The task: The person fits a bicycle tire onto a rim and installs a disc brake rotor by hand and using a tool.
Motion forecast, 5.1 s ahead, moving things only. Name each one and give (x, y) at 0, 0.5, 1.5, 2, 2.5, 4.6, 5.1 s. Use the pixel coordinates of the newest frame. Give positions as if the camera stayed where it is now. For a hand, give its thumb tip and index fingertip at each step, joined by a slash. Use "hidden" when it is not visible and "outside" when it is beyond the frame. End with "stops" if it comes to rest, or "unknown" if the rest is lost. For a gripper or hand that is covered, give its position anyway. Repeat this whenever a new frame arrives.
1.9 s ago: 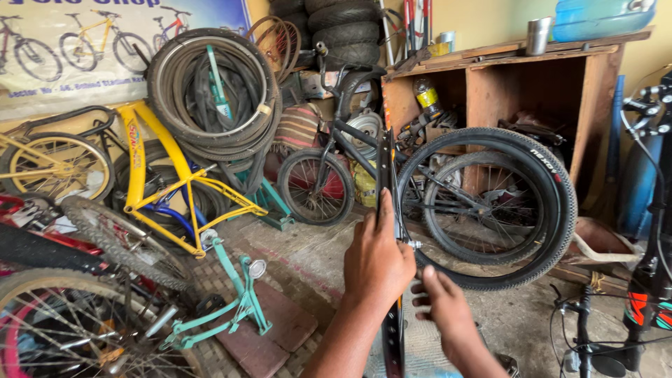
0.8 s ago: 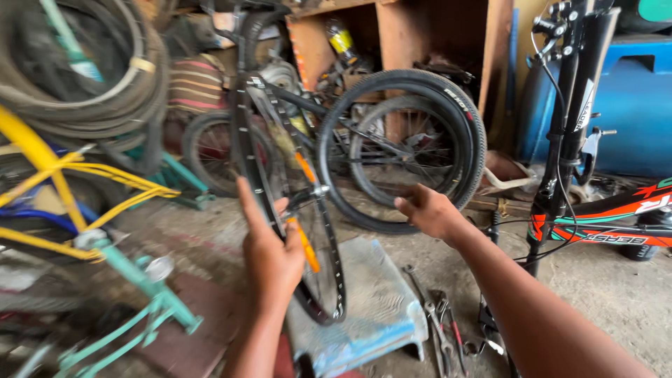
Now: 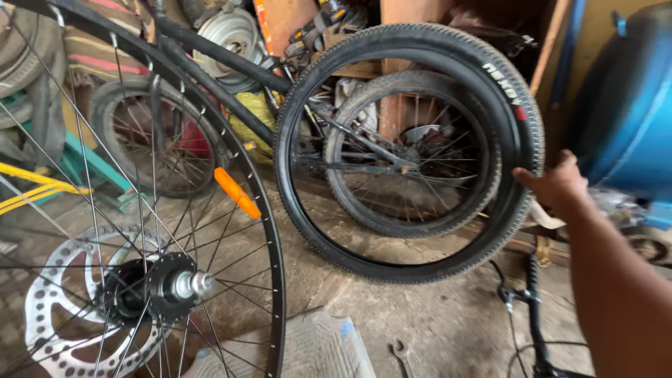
black knobby Nexo bicycle tire: (407, 153) (428, 175) hidden hidden hidden hidden hidden
right hand: (516, 175)/(570, 155) (538, 187)/(577, 179) unknown

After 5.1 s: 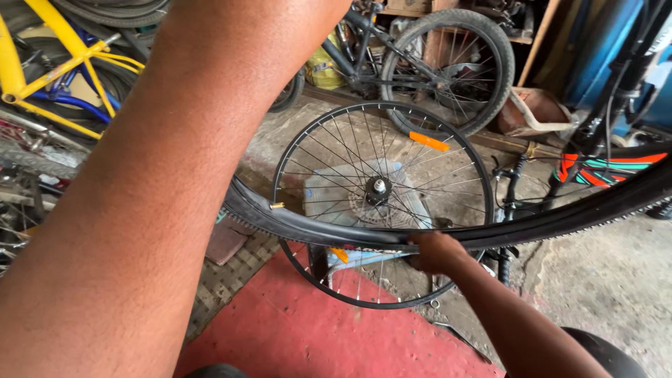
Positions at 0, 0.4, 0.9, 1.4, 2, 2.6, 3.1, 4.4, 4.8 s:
black knobby Nexo bicycle tire: (441, 126) (435, 99) (350, 83) (387, 185) (427, 212) (394, 208) (391, 201) (382, 206) (390, 203)
right hand: (421, 261)/(414, 242) (424, 250)/(438, 261) (500, 191)/(507, 192) (487, 267)/(485, 268) (537, 230)/(535, 241) (492, 256)/(504, 255) (512, 227)/(516, 224) (507, 224)/(503, 223) (509, 216)/(495, 214)

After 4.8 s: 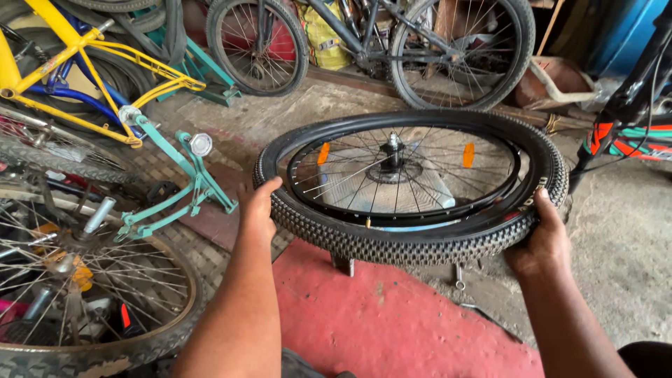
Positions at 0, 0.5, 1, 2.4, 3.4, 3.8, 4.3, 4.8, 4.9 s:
black spoked wheel rim with orange reflectors and disc rotor: (399, 171) (399, 176) (393, 174) (384, 165) (389, 162) (390, 163) (394, 164) (394, 166) (396, 169)
black knobby Nexo bicycle tire: (412, 186) (410, 188) (403, 187) (396, 179) (396, 172) (399, 172) (404, 173) (405, 176) (406, 179)
left hand: (280, 182)/(252, 173) (291, 195)/(285, 193) (270, 194)/(291, 198) (272, 170)/(293, 169) (269, 167)/(295, 168) (275, 171)/(297, 175) (290, 186)/(285, 189) (306, 211)/(303, 212) (304, 219)/(300, 217)
right hand: (540, 195)/(524, 193) (534, 197)/(516, 194) (518, 201)/(503, 200) (507, 218)/(488, 210) (443, 200)/(473, 191) (370, 244)/(384, 195) (469, 228)/(442, 197) (404, 260)/(392, 214) (400, 260)/(386, 218)

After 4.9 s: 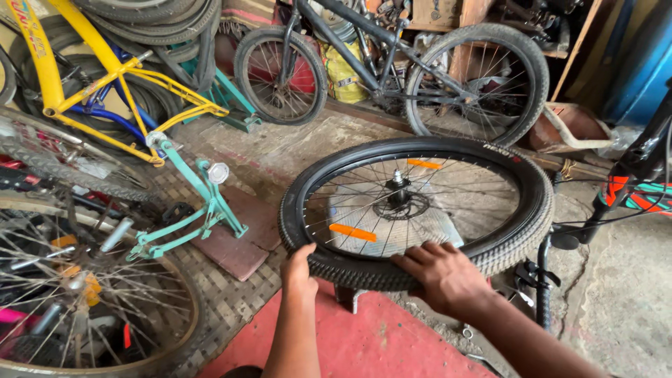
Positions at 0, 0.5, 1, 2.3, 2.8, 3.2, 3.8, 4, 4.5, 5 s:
black spoked wheel rim with orange reflectors and disc rotor: (407, 202) (401, 201) (394, 216) (394, 187) (397, 184) (402, 188) (397, 187) (391, 190) stops
black knobby Nexo bicycle tire: (417, 212) (409, 208) (399, 225) (394, 192) (398, 190) (409, 195) (402, 192) stops
metal tire lever: hidden hidden hidden hidden hidden hidden (417, 221) (405, 232) (411, 245) (400, 247)
left hand: (313, 244)/(310, 242) (316, 250)/(316, 253) (304, 257)/(300, 256) (357, 250)/(339, 265) (352, 248)/(321, 254) (386, 297)/(373, 253) (397, 294)/(385, 256) stops
right hand: (408, 296)/(396, 252) (437, 288)/(415, 262) (432, 316)/(410, 279) (477, 325)/(484, 319) (508, 297)/(519, 279) (540, 254)/(553, 262) (415, 184)/(415, 197) (398, 199)/(399, 211) (409, 214)/(407, 226) (393, 221)/(393, 234)

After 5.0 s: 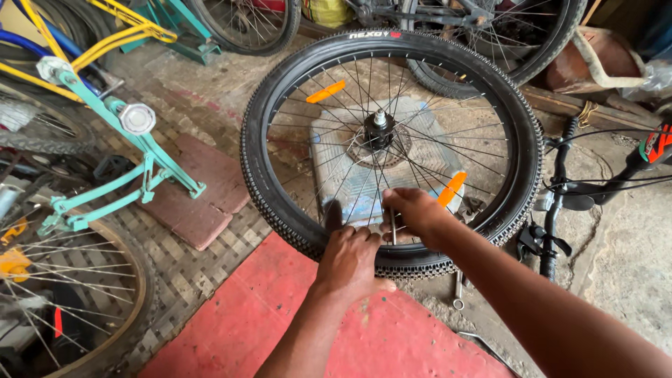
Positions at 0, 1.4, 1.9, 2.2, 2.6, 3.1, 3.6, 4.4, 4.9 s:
metal tire lever: (393, 223) (405, 211) (376, 290) (390, 250) (404, 209) (404, 208) (397, 232) (400, 209) (397, 213)
left hand: (392, 288)/(376, 240) (399, 281)/(387, 250) (355, 285)/(346, 242) (385, 282)/(371, 245) (411, 284)/(389, 245) (414, 282)/(390, 239) (367, 281)/(361, 231) (394, 288)/(368, 227) (398, 285)/(371, 237)
right hand: (385, 189)/(384, 206) (405, 170)/(400, 182) (373, 290)/(379, 289) (390, 260)/(384, 252) (411, 170)/(403, 183) (410, 171)/(404, 184) (389, 215)/(387, 227) (413, 165)/(403, 179) (402, 175)/(395, 189)

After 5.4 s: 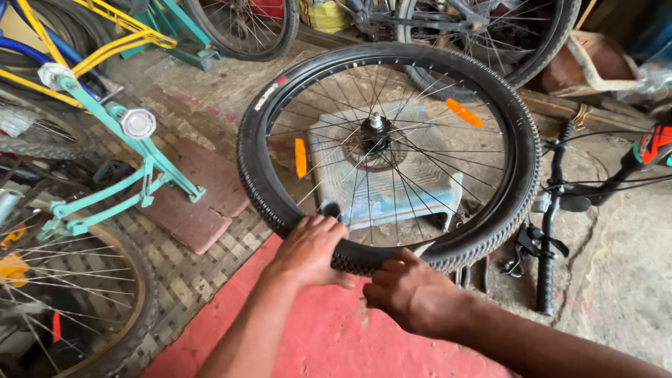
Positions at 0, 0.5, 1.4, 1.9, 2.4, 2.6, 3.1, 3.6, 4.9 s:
metal tire lever: (407, 260) (406, 208) (403, 264) (419, 215) (400, 251) (403, 277) (404, 245) (405, 222) (398, 221)
left hand: (359, 280)/(348, 235) (407, 285)/(384, 243) (362, 289)/(351, 238) (409, 288)/(380, 248) (409, 286)/(386, 250) (388, 254)/(386, 240) (384, 293)/(372, 240) (390, 289)/(379, 246) (376, 292)/(365, 236)
right hand: (375, 307)/(377, 300) (407, 168)/(400, 183) (389, 304)/(392, 298) (425, 167)/(418, 181) (396, 224)/(404, 236) (400, 301)/(394, 295) (415, 201)/(413, 204) (399, 180)/(399, 196) (405, 175)/(403, 188)

